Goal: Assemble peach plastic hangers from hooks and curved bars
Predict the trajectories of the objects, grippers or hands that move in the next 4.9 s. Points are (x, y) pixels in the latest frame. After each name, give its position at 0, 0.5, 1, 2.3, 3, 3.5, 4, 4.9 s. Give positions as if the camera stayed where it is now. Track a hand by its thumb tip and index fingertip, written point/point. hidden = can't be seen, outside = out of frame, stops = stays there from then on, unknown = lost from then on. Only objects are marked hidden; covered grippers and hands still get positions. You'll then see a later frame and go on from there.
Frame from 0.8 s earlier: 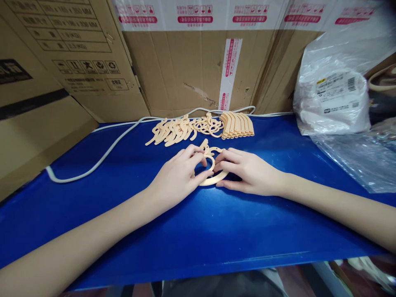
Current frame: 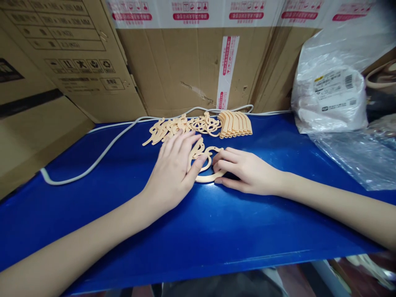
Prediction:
small curved peach hanger end piece: (212, 148) (212, 148) (212, 148) (209, 153) (217, 164) (217, 164) (233, 144) (229, 156)
left hand: (204, 156)/(201, 139) (207, 164)/(206, 154) (206, 163)/(208, 157) (207, 172)/(205, 138) (203, 172)/(206, 144) (199, 172)/(202, 148) (197, 171)/(204, 150) (217, 186)/(215, 157)
right hand: (217, 180)/(219, 178) (218, 180)/(219, 178) (217, 184)/(216, 181) (218, 161)/(214, 161) (223, 155)/(223, 154) (223, 154)/(225, 155) (241, 129)/(244, 136) (220, 159)/(215, 158)

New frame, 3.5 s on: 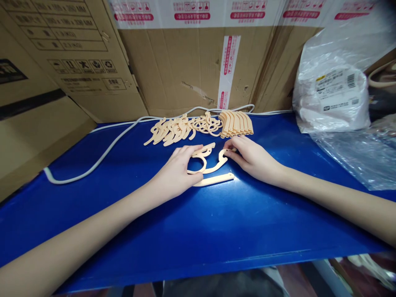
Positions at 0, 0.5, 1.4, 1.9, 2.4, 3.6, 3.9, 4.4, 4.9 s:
peach plastic hanger with hook and folding arms: (200, 168) (198, 168) (203, 168) (206, 167) (207, 163) (208, 161) (208, 160) (211, 162) (215, 161)
small curved peach hanger end piece: (218, 163) (234, 143) (230, 155) (226, 160) (226, 162) (232, 156) (231, 155) (232, 160) (235, 163)
left hand: (200, 171)/(203, 147) (198, 171)/(205, 149) (218, 185)/(216, 156) (211, 178)/(213, 165) (211, 171)/(212, 164) (212, 168)/(211, 171) (212, 168)/(211, 171) (213, 170)/(214, 173) (216, 172)/(220, 173)
right hand: (224, 153)/(226, 154) (242, 128)/(245, 135) (221, 159)/(215, 157) (218, 164)/(218, 156) (218, 167)/(220, 163) (219, 159)/(227, 163) (217, 161)/(229, 162) (220, 164)/(232, 171) (220, 168)/(235, 174)

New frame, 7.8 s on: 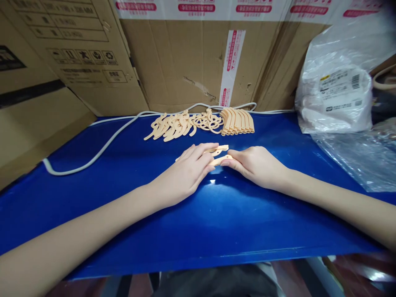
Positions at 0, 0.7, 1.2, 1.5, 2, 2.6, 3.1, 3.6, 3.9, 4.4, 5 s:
peach plastic hanger with hook and folding arms: (216, 158) (216, 155) (216, 155) (217, 157) (217, 158) (217, 159) (207, 163) (203, 161) (202, 157) (202, 156) (195, 165)
small curved peach hanger end piece: (230, 157) (232, 156) (232, 157) (231, 160) hidden hidden (241, 169) hidden hidden hidden (214, 166)
left hand: (214, 167)/(219, 165) (213, 166)/(218, 164) (213, 166)/(218, 165) (215, 167)/(220, 165) (214, 168)/(220, 165) (215, 167)/(222, 164) (221, 179)/(211, 166) (220, 170)/(209, 161) (216, 164)/(205, 158) (213, 155)/(204, 157) (196, 141)/(196, 144)
right hand: (220, 162)/(228, 165) (219, 160)/(223, 165) (221, 160)/(225, 169) (222, 163)/(226, 164) (222, 165)/(228, 165) (222, 168)/(235, 173) (223, 174)/(239, 176) (226, 156)/(222, 157) (224, 154)/(223, 154) (220, 157)/(222, 154) (221, 178)/(220, 174)

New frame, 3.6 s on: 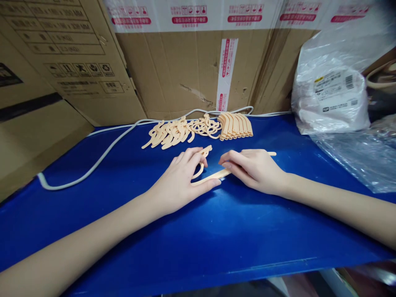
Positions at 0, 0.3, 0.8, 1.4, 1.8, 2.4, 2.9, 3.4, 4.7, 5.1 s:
peach plastic hanger with hook and folding arms: (202, 170) (200, 166) (201, 165) (193, 175) (198, 173) (200, 177) (208, 177) (214, 180) (158, 165) (156, 163)
left hand: (220, 179)/(208, 170) (216, 173)/(204, 166) (211, 164)/(203, 166) (194, 150)/(194, 153) (197, 155)/(197, 153) (203, 162)/(208, 163) (196, 165)/(209, 163) (203, 191)/(219, 157) (159, 175)/(161, 159) (160, 169)/(163, 155)
right hand: (225, 165)/(221, 164) (224, 162)/(222, 162) (219, 166)/(221, 162) (221, 189)/(220, 184) (219, 175)/(208, 169) (218, 182)/(213, 178) (225, 163)/(219, 162) (219, 194)/(212, 169) (217, 185)/(211, 173) (217, 183)/(212, 172)

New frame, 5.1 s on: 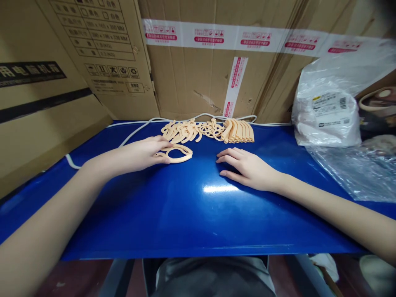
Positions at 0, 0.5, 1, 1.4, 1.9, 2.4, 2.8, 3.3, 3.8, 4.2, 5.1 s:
left hand: (176, 157)/(177, 148) (176, 152)/(178, 141) (222, 173)/(220, 156) (223, 170)/(220, 154) (226, 140)/(228, 127) (228, 135)/(234, 127) (221, 168)/(223, 154) (219, 171)/(220, 157) (218, 172)/(220, 157) unknown
right hand: (221, 174)/(217, 165) (222, 173)/(218, 165) (225, 165)/(226, 158) (226, 163)/(226, 156) (227, 162)/(227, 156) (228, 162)/(227, 156) (227, 162)/(226, 156) (226, 162)/(225, 155) (225, 162)/(225, 156) (240, 117)/(250, 111) (243, 126)/(250, 125)

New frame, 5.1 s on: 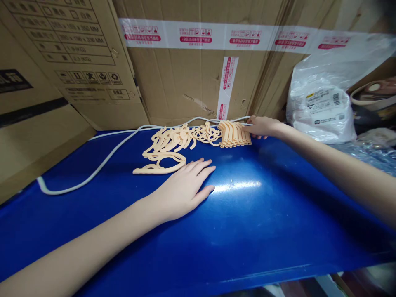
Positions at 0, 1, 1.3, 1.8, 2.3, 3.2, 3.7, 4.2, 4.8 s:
pair of curved peach plastic bars: (246, 132) (232, 134) (220, 177) stops
peach plastic hanger hook: (210, 133) (210, 133) (210, 133) (210, 133) (210, 133) (210, 133) (209, 132) (209, 132) (209, 124)
right hand: (239, 129)/(247, 128) (241, 145)/(237, 136) (229, 185)/(219, 176) (228, 185)/(223, 177) (227, 186)/(219, 176) (225, 154)/(225, 153) (206, 139)/(210, 136) (212, 137)/(217, 139) (212, 132)/(215, 134)

